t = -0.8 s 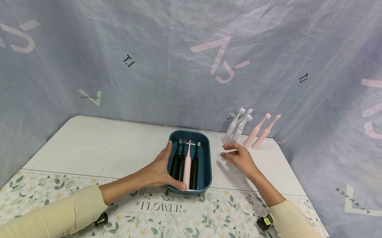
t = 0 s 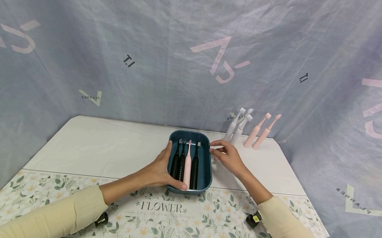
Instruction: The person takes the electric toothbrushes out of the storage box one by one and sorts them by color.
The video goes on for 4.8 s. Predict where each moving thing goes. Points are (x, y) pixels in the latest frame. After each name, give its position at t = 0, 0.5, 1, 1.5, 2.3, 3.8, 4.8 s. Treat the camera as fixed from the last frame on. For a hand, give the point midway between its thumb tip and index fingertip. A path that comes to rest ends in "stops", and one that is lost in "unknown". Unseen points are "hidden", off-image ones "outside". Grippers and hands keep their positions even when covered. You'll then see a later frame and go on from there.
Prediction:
pink electric toothbrush: (187, 166) (187, 166) (187, 166) (190, 166) (192, 166) (194, 163) (199, 154)
right hand: (211, 148) (199, 151) (191, 156) (191, 158) (191, 158) (195, 154) (202, 146)

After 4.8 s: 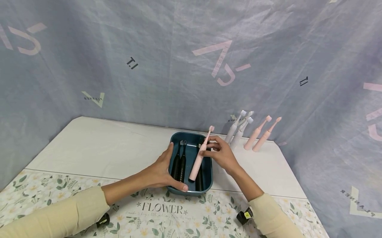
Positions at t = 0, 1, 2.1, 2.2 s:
pink electric toothbrush: (200, 155) (203, 153) (227, 139) hidden
right hand: (203, 147) (209, 144) (231, 133) unknown

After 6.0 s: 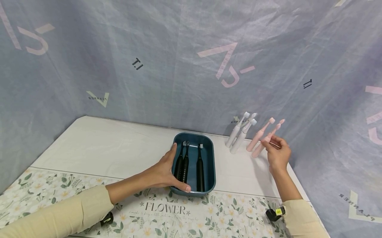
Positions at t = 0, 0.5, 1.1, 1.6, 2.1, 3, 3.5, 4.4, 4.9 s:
right hand: (268, 138) (268, 139) (270, 147) (257, 150) (240, 149) (223, 149) (212, 150) (198, 158) (197, 162)

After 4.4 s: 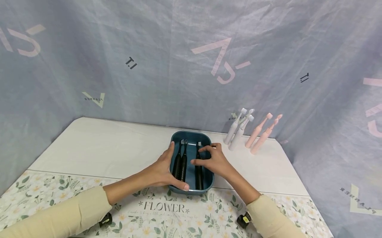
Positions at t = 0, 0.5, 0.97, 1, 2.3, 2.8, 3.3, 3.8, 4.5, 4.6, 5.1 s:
black toothbrush with gold ring: (198, 167) (198, 166) (199, 166) (199, 166) (201, 163) (202, 158) (203, 156) (209, 151) (219, 144) (220, 143) (228, 141)
right hand: (196, 156) (196, 160) (196, 164) (196, 164) (199, 159) (201, 152) (202, 149) (209, 143) (220, 136) (221, 136) (229, 136)

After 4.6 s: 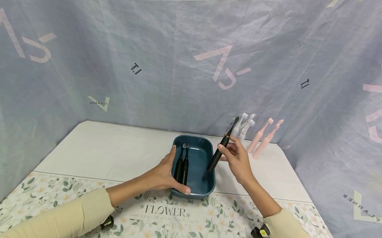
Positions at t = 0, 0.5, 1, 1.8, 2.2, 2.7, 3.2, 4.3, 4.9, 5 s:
black toothbrush with gold ring: (221, 147) (229, 145) (235, 144) (235, 147) (230, 146) (228, 143) stops
right hand: (223, 140) (230, 140) (235, 141) (234, 145) (229, 144) (226, 143) (226, 146) (226, 158) (214, 161) (212, 160)

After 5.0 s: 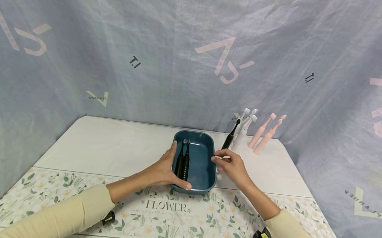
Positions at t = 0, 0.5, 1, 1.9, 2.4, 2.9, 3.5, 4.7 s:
black toothbrush with white markings: (186, 163) (186, 163) (186, 163) (186, 163) (186, 163) (186, 163) (187, 163) (196, 157)
right hand: (213, 157) (210, 151) (205, 147) (188, 153) (185, 157) (184, 161) (185, 163) (196, 153)

